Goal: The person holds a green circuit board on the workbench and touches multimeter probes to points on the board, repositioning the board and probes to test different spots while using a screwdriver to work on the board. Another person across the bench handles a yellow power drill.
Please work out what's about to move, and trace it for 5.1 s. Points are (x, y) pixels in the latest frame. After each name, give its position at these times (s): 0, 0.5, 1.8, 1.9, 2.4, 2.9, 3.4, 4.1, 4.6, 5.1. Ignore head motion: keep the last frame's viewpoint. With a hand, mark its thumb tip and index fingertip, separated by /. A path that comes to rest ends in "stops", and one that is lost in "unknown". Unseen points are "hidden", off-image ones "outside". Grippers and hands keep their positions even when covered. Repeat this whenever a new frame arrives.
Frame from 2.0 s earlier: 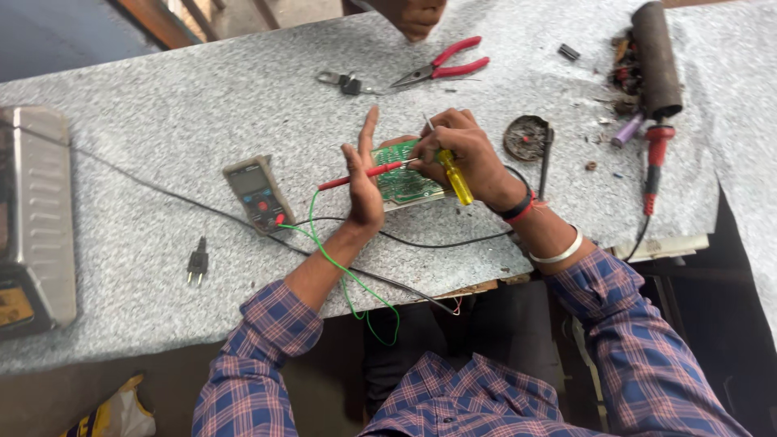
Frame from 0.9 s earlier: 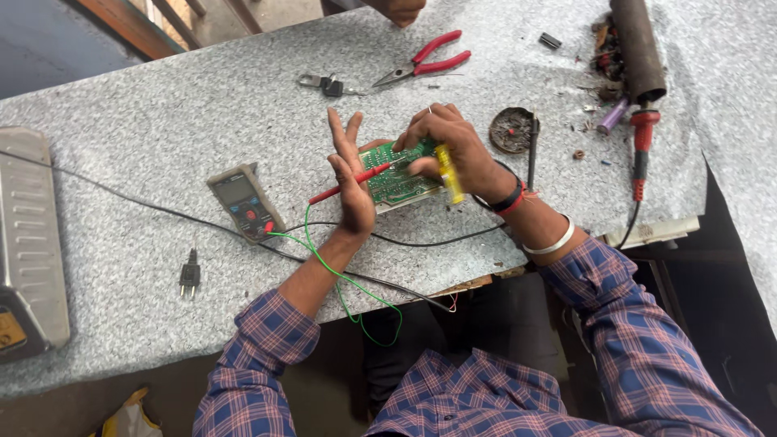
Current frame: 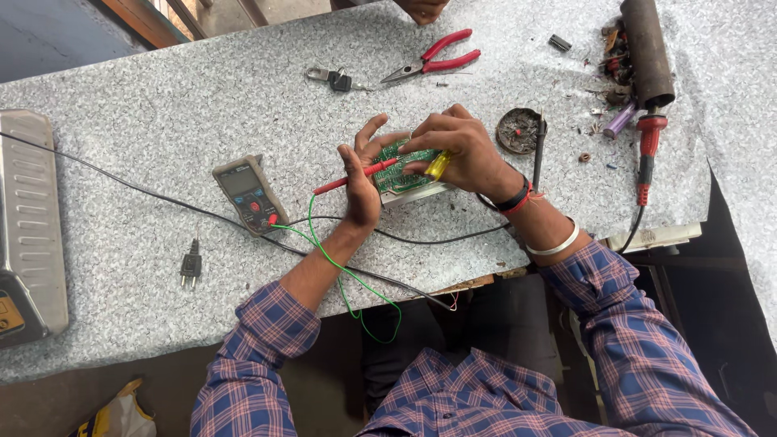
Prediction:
red multimeter probe with green lead: (357, 176) (365, 176) (361, 175) (363, 174) (368, 173) stops
yellow-handled screwdriver: (439, 163) (440, 161) (431, 163) (432, 162) (443, 163) (445, 163) (450, 161) (453, 154) stops
left hand: (340, 149)/(400, 132) (399, 156)/(400, 142) (394, 163)/(395, 159) (395, 162)/(396, 159) (398, 161)/(399, 156) (402, 161)/(403, 154) (406, 163)/(406, 153) (383, 153)/(395, 178) stops
right hand: (409, 174)/(404, 154) (415, 158)/(413, 147) (411, 159)/(407, 146) (409, 158)/(407, 145) (414, 160)/(410, 148) stops

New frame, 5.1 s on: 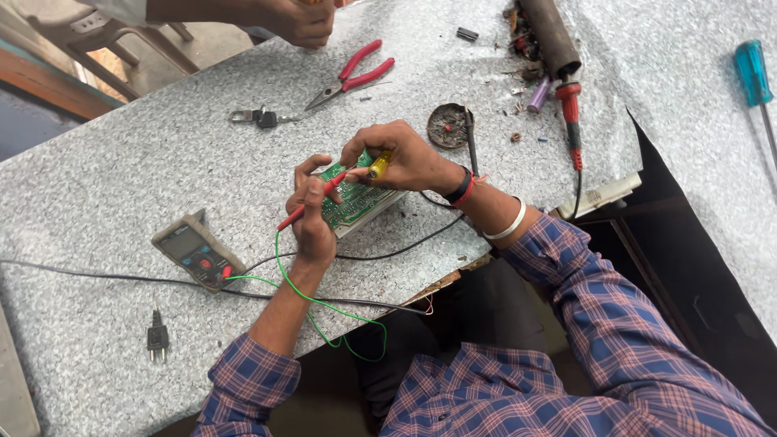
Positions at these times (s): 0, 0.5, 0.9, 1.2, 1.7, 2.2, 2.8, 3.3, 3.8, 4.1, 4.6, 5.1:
green circuit board: (354, 198) (352, 203) (356, 202) (357, 200) (357, 199) (357, 199) (367, 191) stops
left hand: (317, 184)/(337, 204) (317, 186)/(335, 207) (322, 186)/(336, 205) (330, 186)/(342, 203) (318, 185)/(334, 204) (332, 184)/(339, 187) (351, 182)/(349, 176) (346, 176)/(350, 175) (342, 175)/(351, 175) (339, 176)/(352, 179) (333, 177)/(356, 189) (337, 174)/(354, 190)
right hand: (348, 183)/(346, 165) (347, 188)/(345, 175) (350, 189)/(346, 175) (348, 192)/(348, 180) (349, 186)/(345, 172) (347, 184)/(342, 172) (359, 178)/(355, 162) (364, 177)/(355, 163) (363, 175)/(355, 161) (363, 175)/(355, 162) (363, 177)/(361, 164) (363, 177)/(362, 164)

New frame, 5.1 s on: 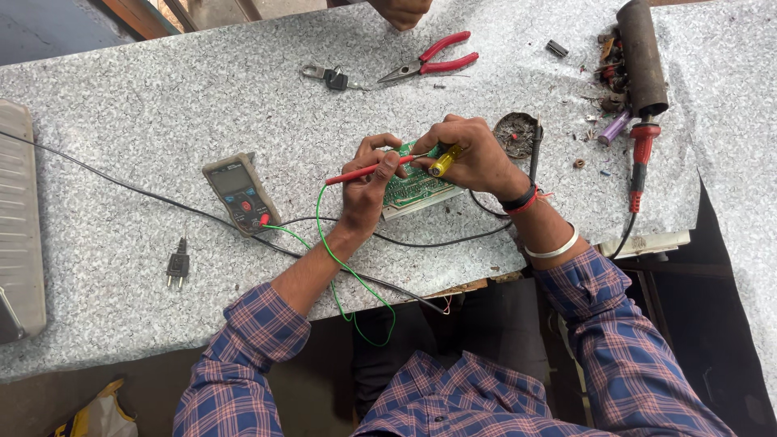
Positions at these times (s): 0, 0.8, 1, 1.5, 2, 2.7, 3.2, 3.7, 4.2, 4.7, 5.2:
green circuit board: (416, 181) (414, 181) (414, 180) (414, 181) (413, 183) (411, 183) (411, 182) (409, 186) (415, 182) (419, 168) (400, 151)
red multimeter probe with green lead: (367, 171) (366, 171) (365, 172) (365, 175) (364, 175) (362, 177) (355, 177) (347, 176) (348, 177) (349, 171) (329, 162)
yellow-handled screwdriver: (446, 159) (447, 160) (448, 161) (445, 162) (443, 163) (440, 165) (441, 161) (429, 168) (442, 159) (511, 101) (501, 105)
left hand: (394, 158)/(404, 178) (394, 160)/(404, 175) (400, 162)/(404, 164) (402, 164)/(404, 164) (400, 166)/(402, 166) (400, 167)/(400, 166) (388, 162)/(390, 168) (378, 156)/(379, 174) (385, 160)/(383, 172) (382, 154)/(379, 153) (359, 137)/(357, 139)
right hand: (417, 167)/(420, 155) (414, 167)/(419, 154) (413, 167)/(418, 156) (411, 168)/(418, 157) (412, 168)/(416, 156) (410, 173)/(415, 159) (410, 169)/(417, 157) (404, 173)/(412, 162) (412, 156)/(415, 150) (482, 88)/(466, 103) (466, 101)/(455, 109)

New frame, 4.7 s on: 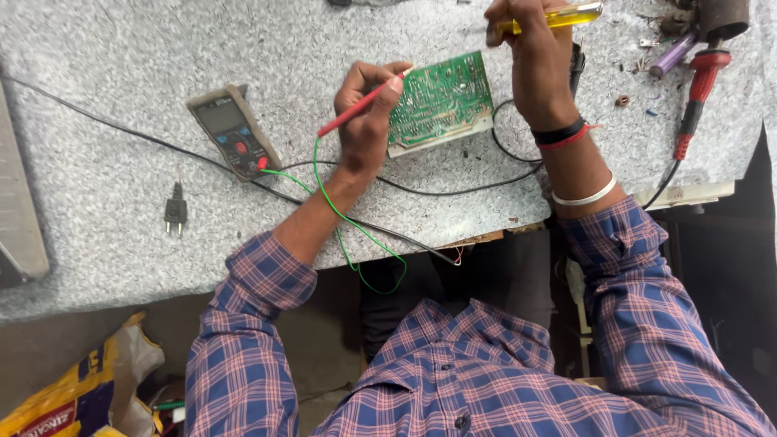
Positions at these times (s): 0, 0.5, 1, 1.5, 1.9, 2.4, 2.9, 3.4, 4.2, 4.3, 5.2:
green circuit board: (439, 103) (417, 83) (419, 88) (420, 87) (419, 89) (417, 92) (421, 103) (414, 103) stops
red multimeter probe with green lead: (359, 106) (337, 95) (332, 96) stops
yellow-handled screwdriver: (556, 18) (543, 23) (540, 26) (550, 20) (525, 26) (488, 39) (484, 46) (486, 45) (480, 49) stops
left hand: (397, 85)/(393, 85) (371, 64)/(367, 66) (366, 64)/(365, 58) (364, 63)/(367, 60) (368, 62)/(373, 59) (367, 62)/(373, 58) (370, 68)/(377, 65) stops
right hand: outside/(499, 20) (500, 18)/(485, 30) (500, 27)/(489, 37) (509, 12)/(494, 26) outside/(457, 11) (447, 55)/(440, 41) (460, 68)/(444, 59) (465, 73)/(443, 60) (458, 80)/(435, 63) stops

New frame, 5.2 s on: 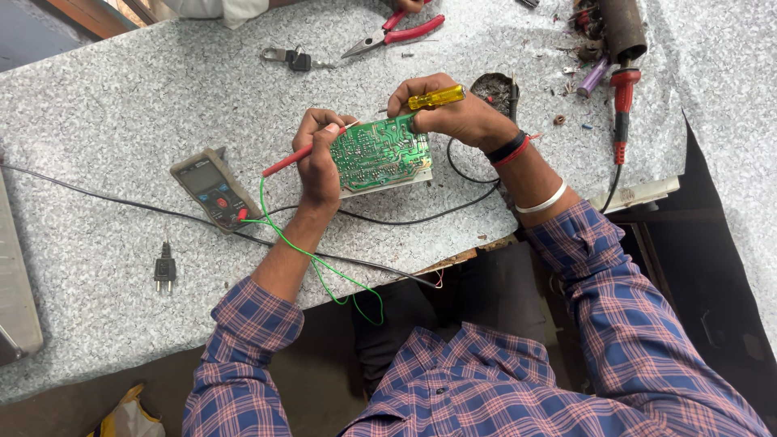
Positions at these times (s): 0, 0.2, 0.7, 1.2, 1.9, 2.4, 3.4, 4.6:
left hand: (332, 127)/(339, 123) (337, 129)/(344, 125) (347, 126)/(355, 127) stops

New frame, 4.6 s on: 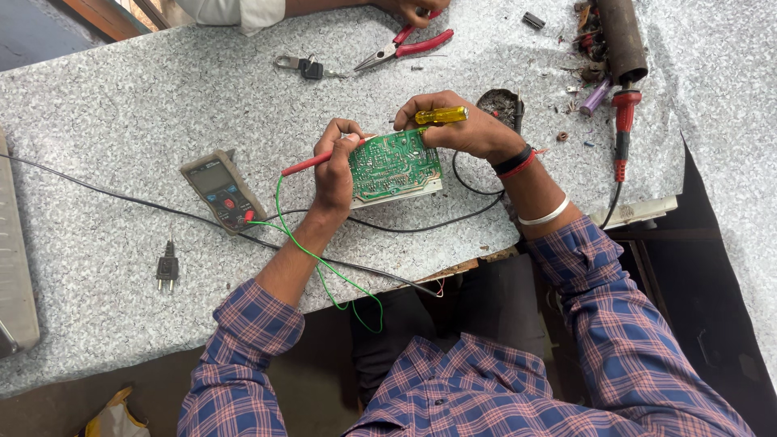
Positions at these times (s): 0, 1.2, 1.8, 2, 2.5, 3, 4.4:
red multimeter probe with green lead: (321, 158) (320, 156) (329, 137) (328, 134) (328, 137) (332, 139) (335, 145)
yellow-handled screwdriver: (431, 117) (433, 114) (554, 43) (486, 93) (477, 106) (475, 107) hidden
left hand: (352, 137)/(360, 138) (351, 135)/(359, 137) (366, 114)/(378, 118) (367, 111)/(380, 112) (370, 117)/(384, 119) (371, 118)/(385, 120) (374, 129)/(383, 131)
right hand: (424, 144)/(400, 129) (424, 138)/(399, 126) (589, 19)/(518, 15) (512, 61)/(450, 60) (499, 72)/(442, 71) (498, 77)/(443, 74) outside/(776, 71)

